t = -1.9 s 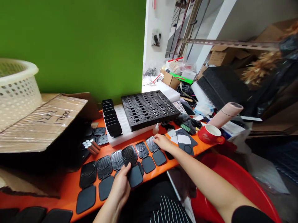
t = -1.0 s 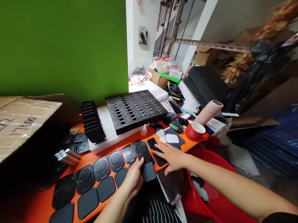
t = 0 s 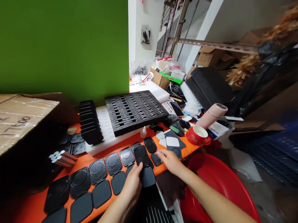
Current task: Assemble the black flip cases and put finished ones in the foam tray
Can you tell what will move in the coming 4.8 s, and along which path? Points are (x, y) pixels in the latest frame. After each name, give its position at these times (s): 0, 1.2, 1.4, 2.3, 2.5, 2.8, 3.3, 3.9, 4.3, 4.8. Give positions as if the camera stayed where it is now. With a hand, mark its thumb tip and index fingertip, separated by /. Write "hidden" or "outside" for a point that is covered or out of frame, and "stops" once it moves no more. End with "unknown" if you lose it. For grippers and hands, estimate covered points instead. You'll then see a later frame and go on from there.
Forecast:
black flip case: (144, 165) (150, 148) stops
black flip case: (153, 152) (158, 148) stops
small white glue bottle: (143, 133) (143, 133) (143, 133) (143, 133) (143, 133) (143, 133) (163, 129) (164, 131) stops
left hand: (144, 161)/(146, 157) (168, 170)/(166, 154) (169, 170)/(166, 155) stops
right hand: (156, 153)/(153, 156) (160, 135)/(161, 132) (160, 136)/(161, 132) (159, 140)/(158, 141) (162, 140)/(159, 140) (151, 129)/(146, 133) (160, 125)/(162, 127) (162, 126)/(161, 129) stops

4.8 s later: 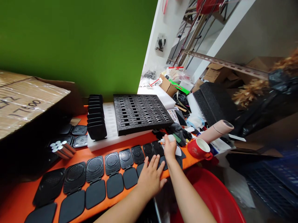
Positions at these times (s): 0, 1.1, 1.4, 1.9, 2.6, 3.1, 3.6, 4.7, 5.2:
small white glue bottle: (168, 139) (168, 146) (162, 141) (161, 142) (157, 148) (152, 145) (148, 143) (137, 144) (129, 144)
left hand: (168, 179)/(165, 162) (167, 180)/(164, 162) (167, 179)/(164, 163) (167, 179)/(164, 163) (165, 179)/(164, 163) (159, 180)/(156, 163) (147, 178)/(147, 164) stops
right hand: (165, 135)/(165, 137) (166, 141)/(165, 144) (161, 137)/(159, 139) (158, 138)/(159, 140) (153, 145)/(154, 147) (149, 142)/(148, 146) (144, 141)/(145, 143) (132, 144)/(133, 146) (123, 142)/(125, 143)

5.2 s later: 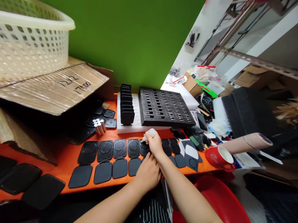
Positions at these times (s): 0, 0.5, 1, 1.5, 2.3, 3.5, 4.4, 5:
small white glue bottle: (150, 134) (152, 135) (146, 136) (138, 134) (139, 133) (123, 133) (118, 137) (109, 134)
left hand: (164, 170)/(164, 157) (163, 172)/(162, 159) (138, 172)/(141, 159) (139, 172)/(141, 159) (139, 172)/(141, 159) (140, 172)/(141, 159) (104, 171)/(109, 162) (106, 170)/(110, 162)
right hand: (146, 131)/(146, 133) (148, 131)/(146, 135) (143, 134)/(143, 136) (133, 132)/(134, 134) (135, 130)/(136, 133) (117, 132)/(120, 133) (113, 137)/(116, 137) (103, 132)/(107, 134)

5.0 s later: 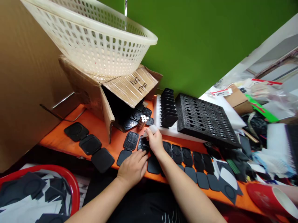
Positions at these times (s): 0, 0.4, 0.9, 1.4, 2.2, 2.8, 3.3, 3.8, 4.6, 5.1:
small white glue bottle: (151, 131) (148, 132) (146, 131) (137, 127) (158, 143) (166, 153) (174, 151) (181, 148) (181, 155) (179, 155)
black three-panel flip case: (90, 144) (90, 144) (90, 144) (90, 144) (91, 146) (85, 143) (138, 179) (147, 182) (142, 180) (141, 181)
left hand: (145, 161)/(148, 156) (146, 162)/(150, 155) (146, 163)/(150, 155) (146, 165)/(148, 157) (97, 162)/(98, 155) (89, 139)/(78, 133) (146, 188)/(143, 168) (160, 192)/(154, 167) (156, 183)/(152, 164) (155, 184)/(149, 162)
right hand: (147, 128)/(148, 130) (145, 129)/(145, 132) (142, 128)/(142, 130) (132, 126)/(133, 129) (161, 137)/(160, 138) (168, 147)/(167, 148) (179, 145)/(170, 146) (180, 143)/(173, 144) (182, 149)/(174, 151) (175, 151)/(171, 152)

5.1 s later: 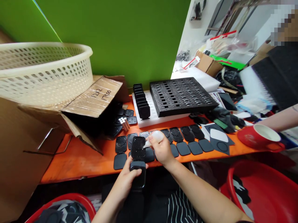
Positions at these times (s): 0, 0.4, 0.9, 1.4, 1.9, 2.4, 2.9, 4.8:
small white glue bottle: (155, 138) (162, 133) (165, 137) (168, 137) (171, 139) (167, 141) (168, 140) (168, 122)
black three-panel flip case: (138, 173) (134, 164) (134, 153) (134, 157) (131, 164) (135, 163) (133, 166) (148, 157)
left hand: (142, 169)/(138, 154) (137, 159)/(139, 153) (132, 154)/(134, 148) (138, 156)/(137, 147) (132, 163)/(134, 156) (135, 159)/(137, 160) (136, 159)/(138, 157) (152, 153)/(149, 146)
right hand: (149, 136)/(149, 138) (162, 126)/(160, 131) (167, 129)/(165, 133) (169, 129)/(167, 132) (173, 132)/(170, 134) (169, 134)/(166, 136) (170, 133)/(167, 135) (160, 92)/(159, 93)

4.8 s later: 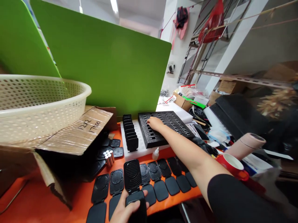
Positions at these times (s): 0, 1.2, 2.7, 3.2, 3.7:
black three-panel flip case: (136, 204) (139, 218) outside outside outside
silver magnet ring: hidden (136, 175) (138, 182) (139, 183) (131, 182)
gray pad sheet with white backing: (202, 172) (202, 172) (207, 165) (156, 192) (160, 193)
left hand: (140, 196)/(137, 186) (141, 193)/(139, 185) (152, 213)/(150, 200) (149, 210)/(150, 200) (141, 205)/(142, 196)
right hand: (148, 123)/(147, 124) (142, 164)/(140, 168) (209, 167)/(205, 167) (159, 202)/(157, 198) (178, 185)/(176, 189)

